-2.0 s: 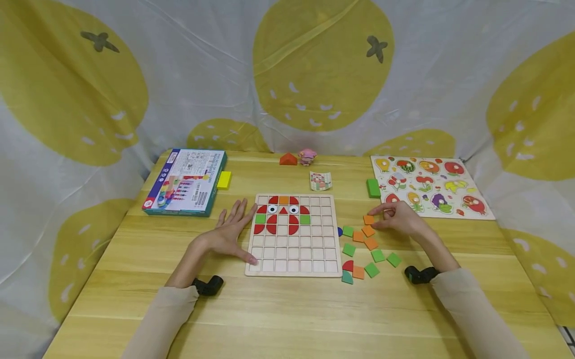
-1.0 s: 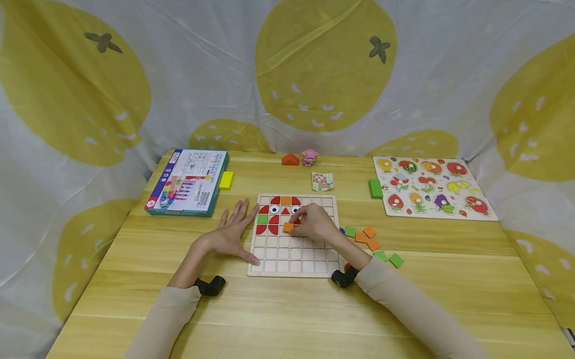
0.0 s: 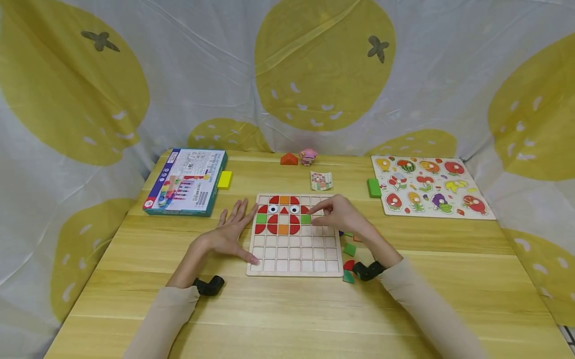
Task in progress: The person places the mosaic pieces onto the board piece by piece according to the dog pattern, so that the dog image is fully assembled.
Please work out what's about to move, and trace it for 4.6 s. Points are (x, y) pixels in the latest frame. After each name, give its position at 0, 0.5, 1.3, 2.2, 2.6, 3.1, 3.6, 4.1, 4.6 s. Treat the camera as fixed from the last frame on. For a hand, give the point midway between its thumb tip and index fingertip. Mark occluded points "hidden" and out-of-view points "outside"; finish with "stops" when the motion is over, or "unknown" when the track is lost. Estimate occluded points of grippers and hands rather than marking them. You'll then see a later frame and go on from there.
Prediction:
green square tile: (348, 234) (348, 234) (339, 222) (283, 241) stops
green square tile: (349, 249) (349, 249) (349, 249) (349, 249) (349, 249) (349, 249) (349, 249) (348, 243) (315, 243)
right hand: (304, 221) (344, 232) (334, 226) (277, 243) (287, 233) (349, 245) (346, 250) (345, 245) (311, 247)

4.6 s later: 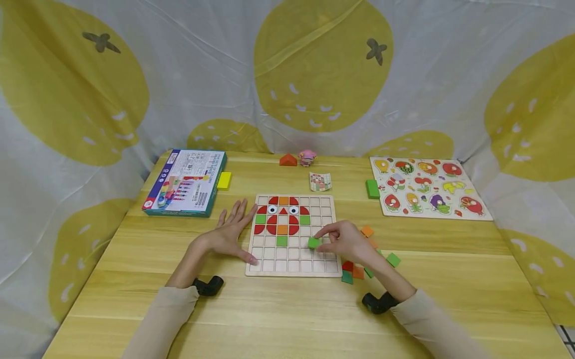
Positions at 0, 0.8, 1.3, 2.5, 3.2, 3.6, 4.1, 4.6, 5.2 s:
green square tile: (314, 243) (281, 253) stops
green square tile: (369, 272) (369, 272) hidden (371, 258) (290, 265) (281, 265) stops
right hand: (310, 247) (276, 254) (282, 248) (367, 261) (287, 268) (275, 268) (274, 269) (272, 269) (352, 229)

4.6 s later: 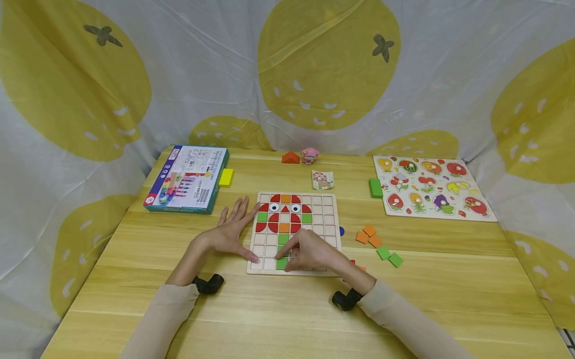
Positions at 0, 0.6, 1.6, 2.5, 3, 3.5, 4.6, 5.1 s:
orange square tile: (369, 230) (369, 230) (364, 228) (308, 232) (298, 239) stops
orange square tile: (362, 236) (362, 236) (362, 236) (362, 236) (362, 236) (362, 236) (354, 242) (346, 234)
right hand: (274, 267) (354, 228) (360, 230) (306, 235) (292, 241) (291, 240) (350, 245) (340, 237)

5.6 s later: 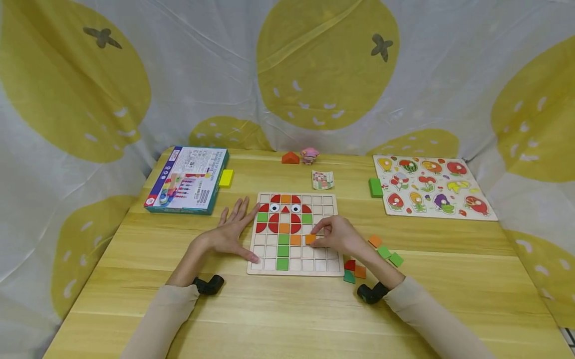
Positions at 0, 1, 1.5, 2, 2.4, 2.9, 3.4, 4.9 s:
red quarter-circle tile: (349, 264) (349, 264) (349, 264) (349, 264) (349, 264) (353, 265) (362, 249) (365, 237)
teal quarter-circle tile: (349, 276) (349, 276) (349, 276) (349, 276) (349, 276) (348, 273) (355, 258) (355, 258)
right hand: (306, 241) (348, 234) (344, 234) (366, 238) (359, 261) (347, 268) (354, 249) (358, 241)

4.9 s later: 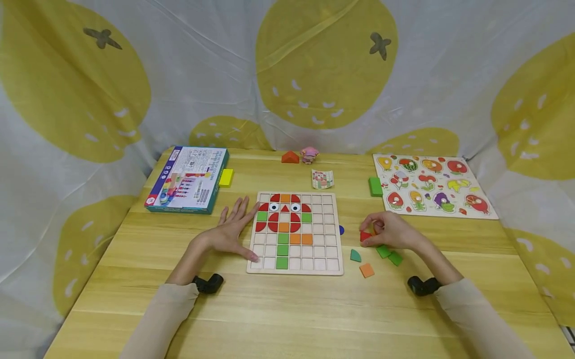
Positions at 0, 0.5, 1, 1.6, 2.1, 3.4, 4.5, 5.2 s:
red quarter-circle tile: (365, 236) (349, 227) (307, 225) stops
right hand: (357, 240) (342, 231) (300, 228) (303, 229) (304, 228) (346, 230) (367, 249) (350, 254)

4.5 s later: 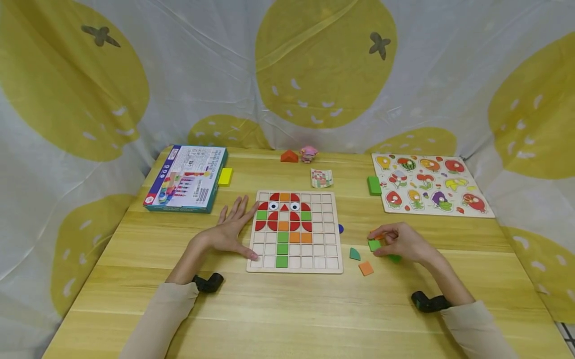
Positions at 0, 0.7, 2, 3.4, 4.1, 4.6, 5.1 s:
teal quarter-circle tile: (354, 254) (354, 253) (319, 237) stops
small blue tile: (341, 228) (341, 228) (341, 228) (341, 228) (348, 225) (340, 226) (329, 239)
right hand: (366, 248) (349, 252) (314, 239) (341, 232) (342, 225) (334, 230) (324, 241)

